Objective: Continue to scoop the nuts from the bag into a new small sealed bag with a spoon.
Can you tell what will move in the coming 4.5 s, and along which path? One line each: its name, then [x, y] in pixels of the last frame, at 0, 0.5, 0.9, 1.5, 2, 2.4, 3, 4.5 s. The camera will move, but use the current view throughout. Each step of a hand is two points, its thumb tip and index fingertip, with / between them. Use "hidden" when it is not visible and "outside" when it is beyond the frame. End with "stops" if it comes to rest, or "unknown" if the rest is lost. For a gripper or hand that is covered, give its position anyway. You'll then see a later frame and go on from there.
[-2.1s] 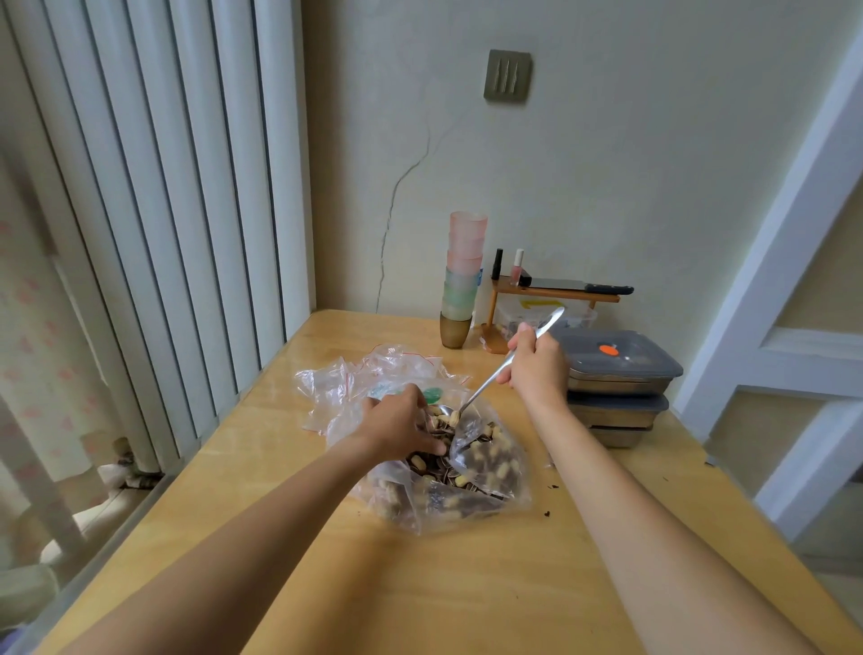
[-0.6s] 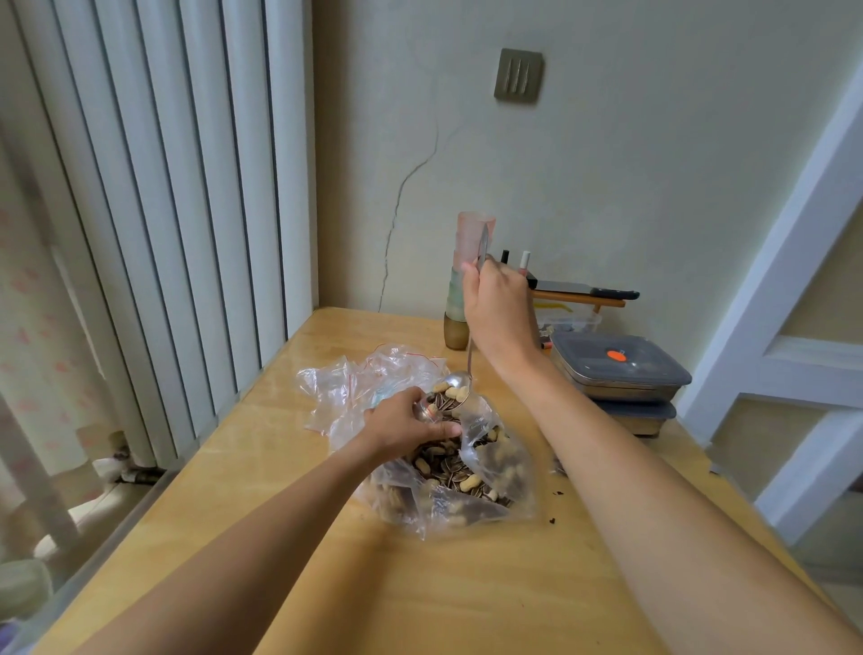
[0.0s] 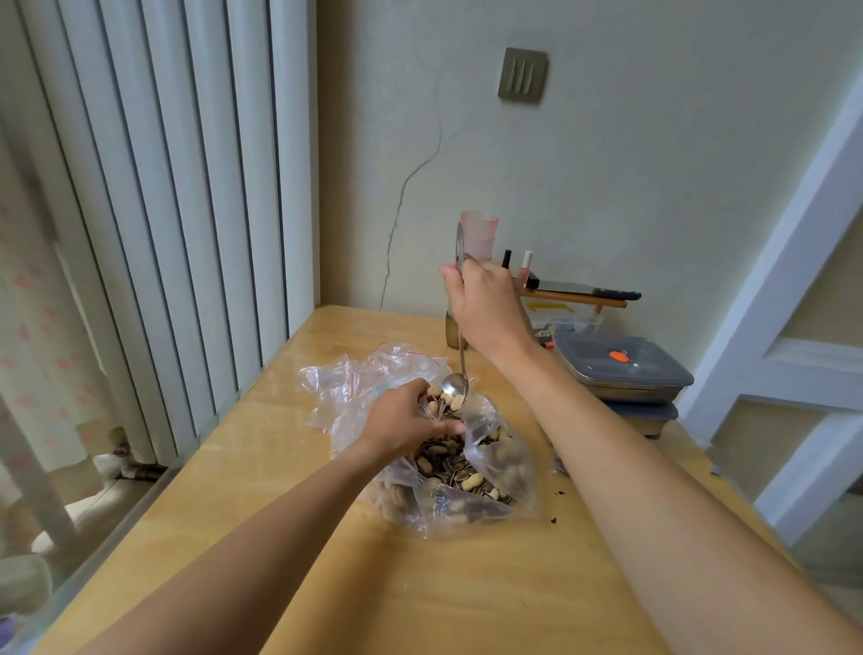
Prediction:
long metal spoon: [460, 321] [470, 326] [465, 328] [445, 323] [436, 321] [442, 322] [444, 301] [446, 364]
small clear zip bag: [431, 412] [437, 412] [435, 412] [438, 406] [434, 404] [426, 407] [424, 391] [420, 391]
left hand: [468, 425]/[422, 410] [461, 426]/[436, 397] [466, 431]/[432, 410] [474, 417]/[439, 402] [471, 416]/[436, 393] [461, 432]/[430, 391] [465, 412]/[426, 359] [428, 404]/[413, 380]
right hand: [453, 264]/[460, 293] [461, 260]/[468, 287] [460, 267]/[466, 298] [420, 275]/[441, 295] [408, 275]/[422, 289] [420, 273]/[435, 290] [427, 249]/[442, 266] [411, 381]/[431, 379]

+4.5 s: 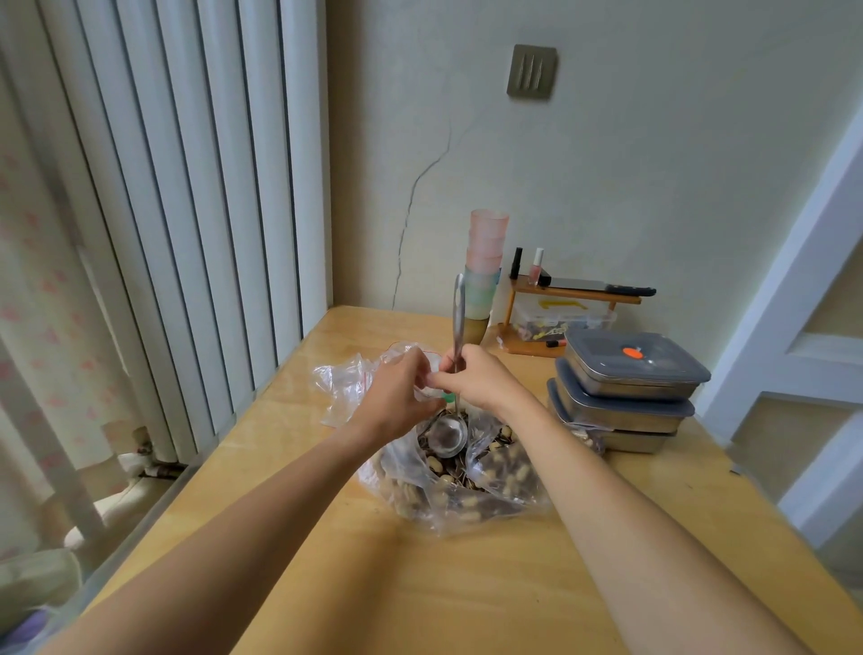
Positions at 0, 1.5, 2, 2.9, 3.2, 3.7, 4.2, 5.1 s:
long metal spoon: [457, 362] [489, 355] [493, 370] [487, 367] [489, 380] [521, 364] [529, 366] [527, 360]
small clear zip bag: [431, 389] [430, 402] [438, 419] [434, 419] [434, 418] [436, 419] [441, 423] [444, 422]
large plastic bag of nuts: [458, 466] [457, 449] [458, 462] stops
left hand: [440, 402]/[424, 378] [435, 401]/[415, 389] [434, 430]/[420, 413] [429, 432]/[419, 420] [423, 431]/[420, 418] [426, 440]/[425, 415] [450, 449]/[434, 421] [445, 444]/[441, 428]
right hand: [422, 379]/[442, 377] [476, 342]/[493, 357] [481, 367]/[493, 363] [468, 376]/[478, 401] [496, 341]/[489, 369] [542, 325]/[526, 348] [542, 327]/[527, 350] [559, 313]/[540, 334]

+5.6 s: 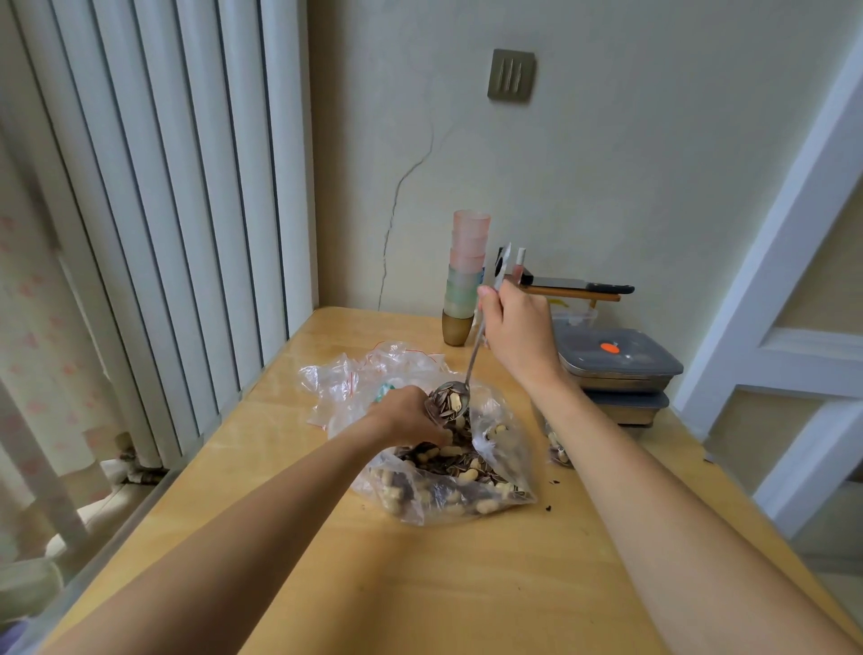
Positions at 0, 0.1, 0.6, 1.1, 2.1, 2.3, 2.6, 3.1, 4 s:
long metal spoon: [480, 334] [473, 335] [460, 318] [454, 311] [482, 362] [479, 362] [473, 347] [500, 336] [443, 362]
small clear zip bag: [434, 416] [435, 415] [434, 404] [431, 401] [423, 405] [427, 411] [413, 397] [417, 408] [404, 407]
left hand: [450, 440]/[433, 432] [453, 438]/[428, 431] [458, 419]/[430, 417] [455, 420]/[428, 419] [438, 418]/[422, 392] [448, 432]/[422, 393] [420, 404]/[410, 376] [420, 427]/[409, 397] [413, 429]/[397, 398]
right hand: [489, 285]/[489, 312] [479, 286]/[482, 312] [453, 268]/[467, 295] [443, 264]/[460, 286] [472, 320]/[479, 324] [476, 337]/[481, 340] [467, 315]/[474, 328] [499, 288]/[504, 315] [426, 332]/[435, 337]

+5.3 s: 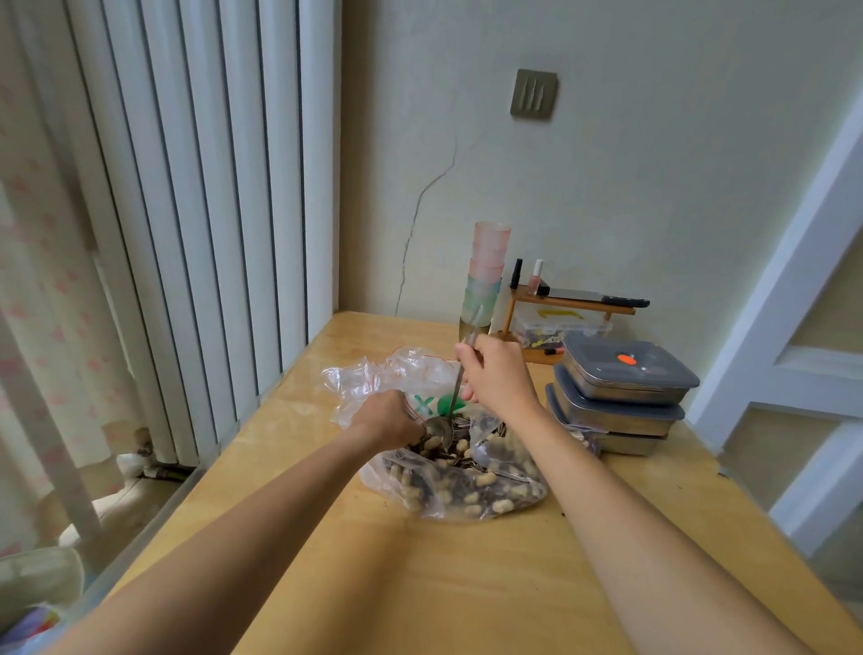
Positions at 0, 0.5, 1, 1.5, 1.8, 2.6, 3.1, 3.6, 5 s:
long metal spoon: [458, 381] [500, 371] [509, 346] [482, 322] [481, 323] [478, 316] [483, 382] [483, 414] [472, 422]
small clear zip bag: [414, 419] [422, 418] [438, 415] [444, 409] [446, 406] [443, 405] [418, 399] [420, 391] [439, 408]
left hand: [409, 427]/[406, 422] [418, 439]/[411, 421] [451, 429]/[433, 415] [464, 427]/[441, 411] [462, 427]/[445, 410] [465, 424]/[440, 407] [444, 414]/[431, 394] [435, 399]/[432, 392] [449, 423]/[437, 359]
right hand: [466, 343]/[464, 365] [520, 336]/[508, 353] [528, 305]/[519, 329] [478, 284]/[487, 311] [480, 278]/[488, 307] [477, 276]/[483, 301] [499, 351]/[492, 368] [500, 405]/[494, 425] [450, 399]/[441, 394]

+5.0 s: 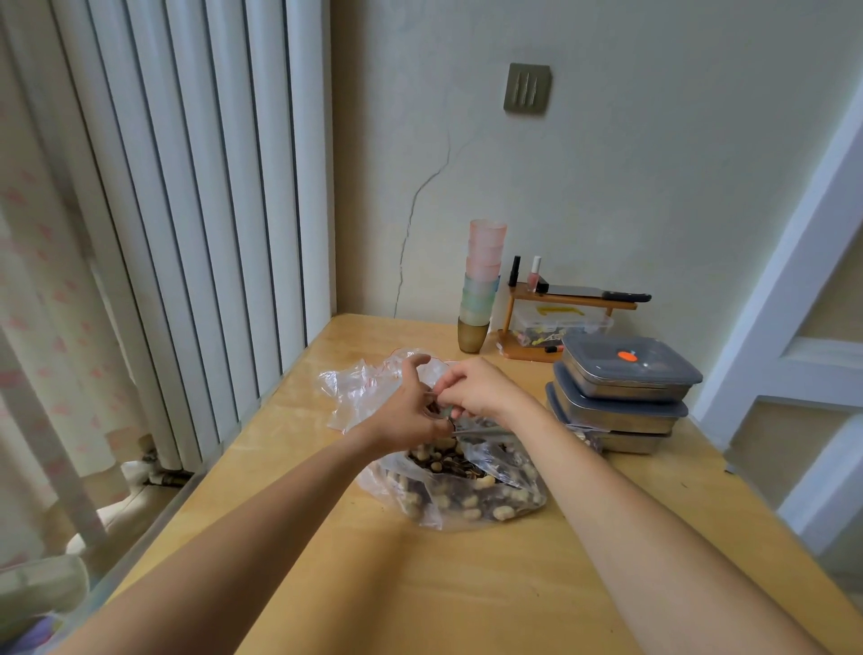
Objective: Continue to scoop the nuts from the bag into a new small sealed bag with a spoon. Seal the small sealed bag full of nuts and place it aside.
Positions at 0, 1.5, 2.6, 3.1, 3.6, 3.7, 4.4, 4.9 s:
small clear zip bag: [436, 411] [516, 432] [589, 451] stops
small clear zip bag: hidden hidden hidden [351, 375] [391, 374] [404, 384] [425, 404] [419, 415]
left hand: [445, 426]/[433, 361] [509, 418]/[497, 399] [384, 381]/[400, 370] [362, 384]/[364, 386] [391, 353]/[379, 363] [404, 356]/[393, 371] [453, 430]/[429, 369] [426, 424]/[415, 400]
right hand: [446, 402]/[437, 397] [524, 421]/[525, 418] [512, 423]/[492, 412] [466, 441]/[459, 429] [425, 399]/[423, 402] [407, 391]/[408, 387] [424, 398]/[426, 403] [419, 424]/[418, 425]

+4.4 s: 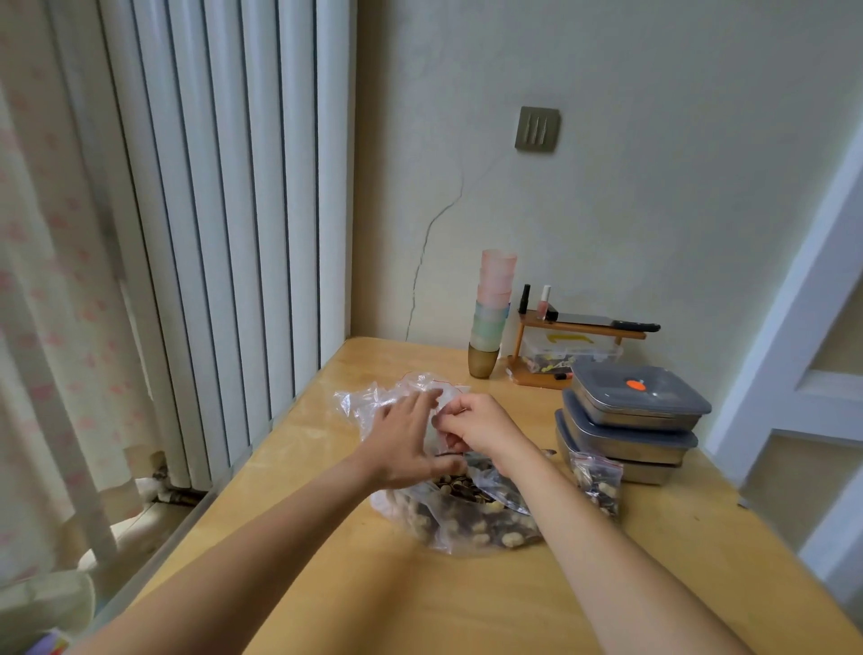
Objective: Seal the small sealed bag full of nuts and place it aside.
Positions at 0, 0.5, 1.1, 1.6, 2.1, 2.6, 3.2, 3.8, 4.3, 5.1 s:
long metal spoon: [473, 453] [473, 453] [473, 453] [473, 453] [473, 453] [473, 453] [473, 453] [489, 451] [485, 424] [480, 391]
small clear zip bag: [437, 427] [430, 437] [433, 422] [435, 427] [433, 424] [430, 427] [433, 432] [429, 436] [411, 443] [413, 451]
left hand: [464, 453]/[441, 393] [437, 447]/[427, 423] [447, 436]/[429, 421] [459, 445]/[428, 426] [452, 443]/[421, 427] [451, 440]/[421, 425] [453, 448]/[435, 432] [446, 452]/[433, 442] [428, 460]/[416, 445] [426, 453]/[418, 449]
right hand: [435, 420]/[437, 425] [431, 446]/[430, 447] [434, 408]/[450, 412] [430, 415]/[433, 424] [434, 416]/[447, 412] [431, 420]/[437, 416] [491, 426]/[478, 432] [504, 455]/[497, 446] [494, 409]/[487, 399] [480, 383]/[475, 404]

